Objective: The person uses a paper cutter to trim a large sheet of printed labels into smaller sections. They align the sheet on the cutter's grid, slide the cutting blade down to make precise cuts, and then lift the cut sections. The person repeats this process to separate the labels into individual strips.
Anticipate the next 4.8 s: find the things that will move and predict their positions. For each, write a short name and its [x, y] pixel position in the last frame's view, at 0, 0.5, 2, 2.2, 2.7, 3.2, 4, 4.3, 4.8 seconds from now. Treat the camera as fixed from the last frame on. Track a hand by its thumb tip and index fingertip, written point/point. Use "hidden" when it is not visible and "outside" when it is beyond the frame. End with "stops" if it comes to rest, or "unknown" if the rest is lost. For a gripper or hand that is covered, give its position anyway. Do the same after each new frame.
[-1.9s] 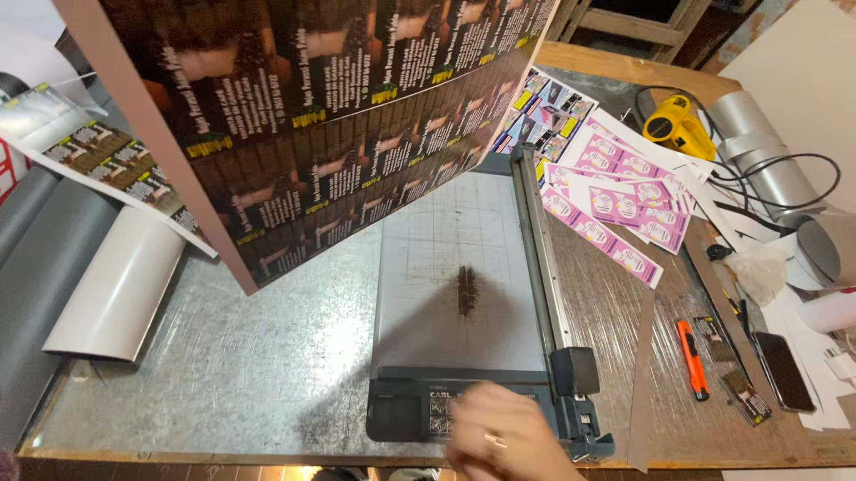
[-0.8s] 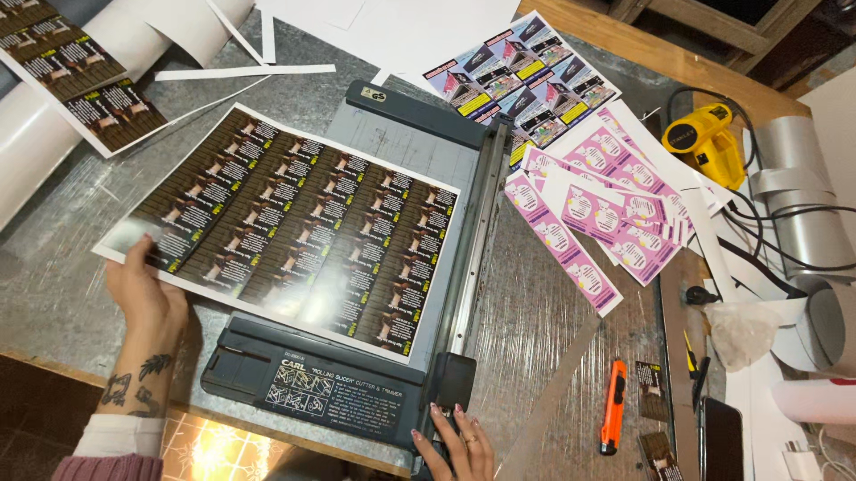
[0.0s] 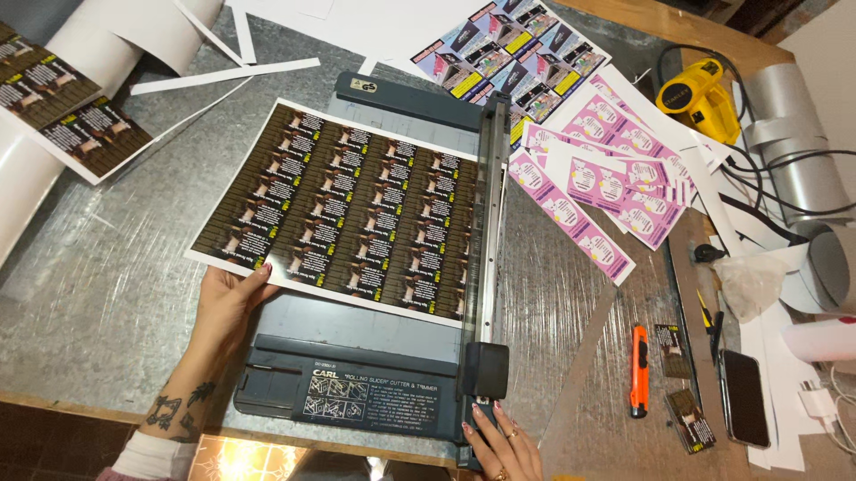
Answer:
sheet of dark brown printed labels: [364, 211] [387, 213] [382, 224] [376, 222] [377, 221] [377, 221] [382, 219] stops
left hand: [269, 272]/[260, 249] [305, 288]/[301, 288] [253, 269]/[250, 281] [248, 271]/[247, 276] [249, 269]/[249, 278] [248, 269]/[244, 277] [254, 286]/[229, 276] stops
right hand: [474, 460]/[463, 426] [461, 438]/[459, 425] unknown

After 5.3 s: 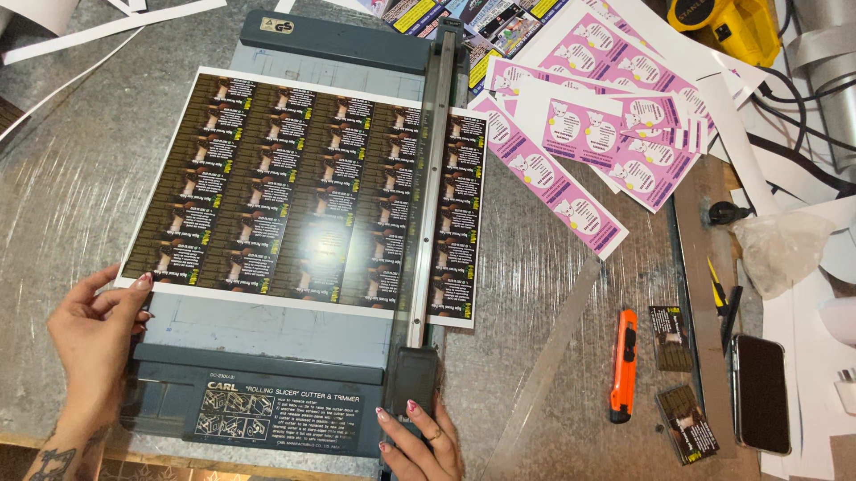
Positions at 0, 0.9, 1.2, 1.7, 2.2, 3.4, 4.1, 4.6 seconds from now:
right hand: [382, 465]/[378, 447] [382, 468]/[378, 447] [449, 450]/[456, 410] [484, 373]/[462, 334] [472, 375]/[461, 334] [432, 394]/[440, 330] stops

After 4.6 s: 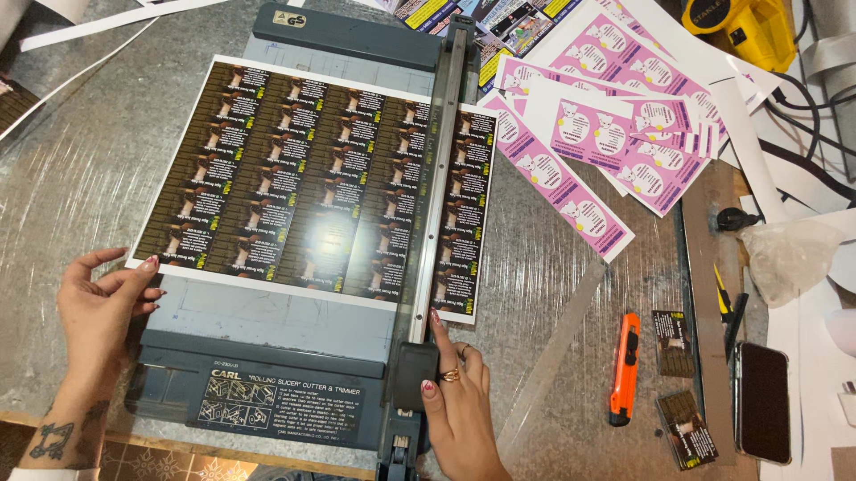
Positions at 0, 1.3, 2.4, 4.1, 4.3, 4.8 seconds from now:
sheet of dark brown printed labels: [325, 184] [323, 185] [311, 177] [318, 178] [338, 182] [387, 193]
paper cutter's black blade slider: [413, 375] [413, 375] [412, 358] [454, 52] stops
left hand: [153, 268]/[122, 259] [152, 272]/[119, 265] [356, 391]/[369, 360] [411, 437]/[431, 419] [327, 274]/[292, 193] [340, 266]/[303, 193]
right hand: [428, 384]/[438, 323] [431, 381]/[439, 322] [369, 369]/[372, 313] [469, 255]/[472, 269] [489, 261]/[492, 272] [532, 269]/[537, 282]

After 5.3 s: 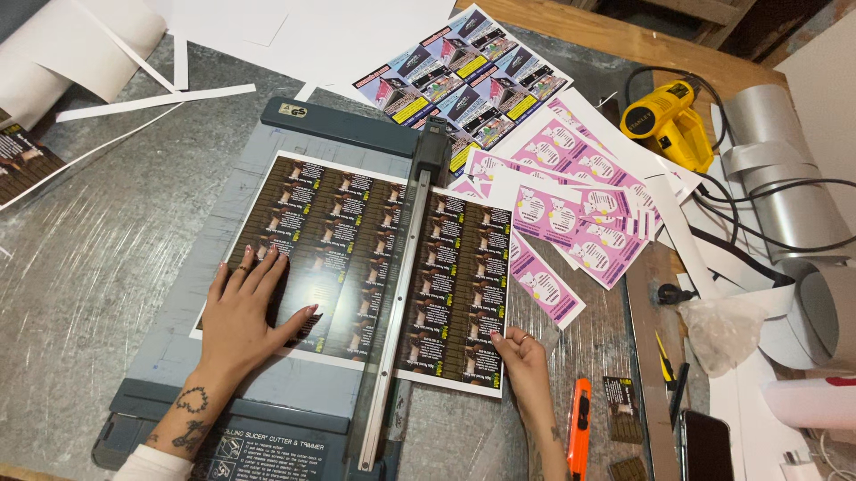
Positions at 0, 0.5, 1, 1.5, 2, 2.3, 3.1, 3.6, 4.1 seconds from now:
left hand: [312, 315]/[286, 261] [293, 302]/[271, 259] [296, 302]/[275, 259] [297, 302]/[276, 261] [309, 313]/[280, 265] [324, 324]/[282, 266] stops
right hand: [495, 342]/[496, 349] [484, 343]/[485, 350] [487, 342]/[485, 348] [487, 344]/[487, 348] [486, 344]/[484, 347] [483, 342]/[478, 339] stops

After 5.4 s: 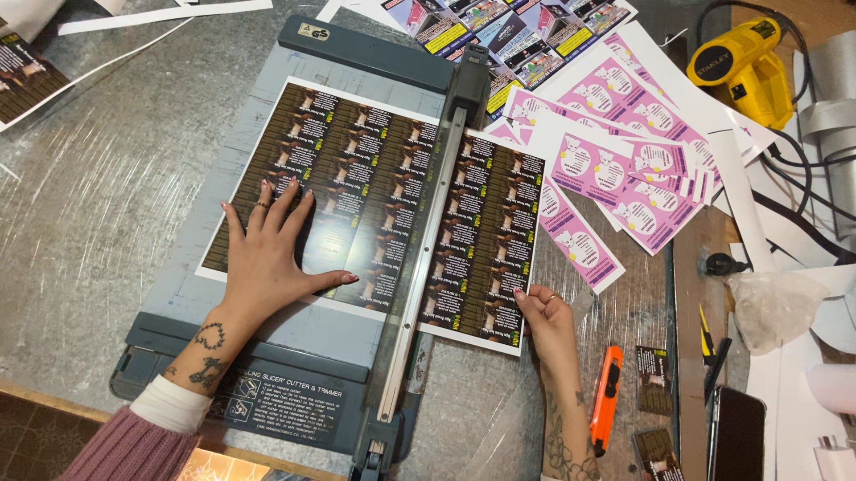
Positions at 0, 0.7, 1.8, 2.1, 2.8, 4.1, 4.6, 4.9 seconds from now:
sheet of dark brown printed labels: [388, 211] [387, 211] [388, 211] [382, 213] [369, 200] [393, 207] [429, 208] [456, 212]
paper cutter's black blade slider: [468, 83] [468, 83] [468, 83] [468, 83] [469, 86] [401, 379] stops
left hand: [357, 286]/[313, 202] [359, 286]/[315, 204] [360, 287]/[318, 202] [361, 287]/[316, 204] [328, 376]/[355, 345] [286, 269]/[240, 190] [315, 281]/[289, 199] [333, 275]/[314, 195]
right hand: [517, 296]/[512, 295] [515, 296]/[510, 293] [326, 432]/[324, 379] [347, 370]/[341, 308] [445, 105]/[460, 73] [491, 343]/[492, 332] [480, 317]/[521, 297] [504, 320]/[544, 300]

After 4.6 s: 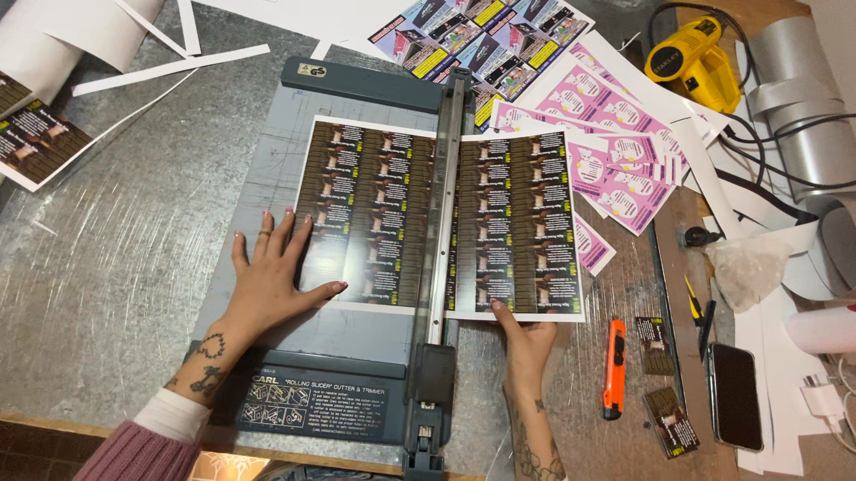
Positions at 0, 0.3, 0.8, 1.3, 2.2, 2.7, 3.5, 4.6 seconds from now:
sheet of dark brown printed labels: [439, 219] [464, 220] [470, 222] stops
left hand: [345, 296]/[311, 225] [360, 289]/[334, 220] [359, 290]/[347, 224] [359, 299]/[350, 228] [357, 275]/[341, 235] [353, 275]/[345, 232] [360, 291]/[355, 224] [363, 298]/[352, 224]
right hand: [494, 311]/[528, 289] [517, 310]/[549, 288] [527, 315]/[555, 298] [535, 316]/[561, 307] [528, 316]/[556, 304] [526, 315]/[548, 302] stops

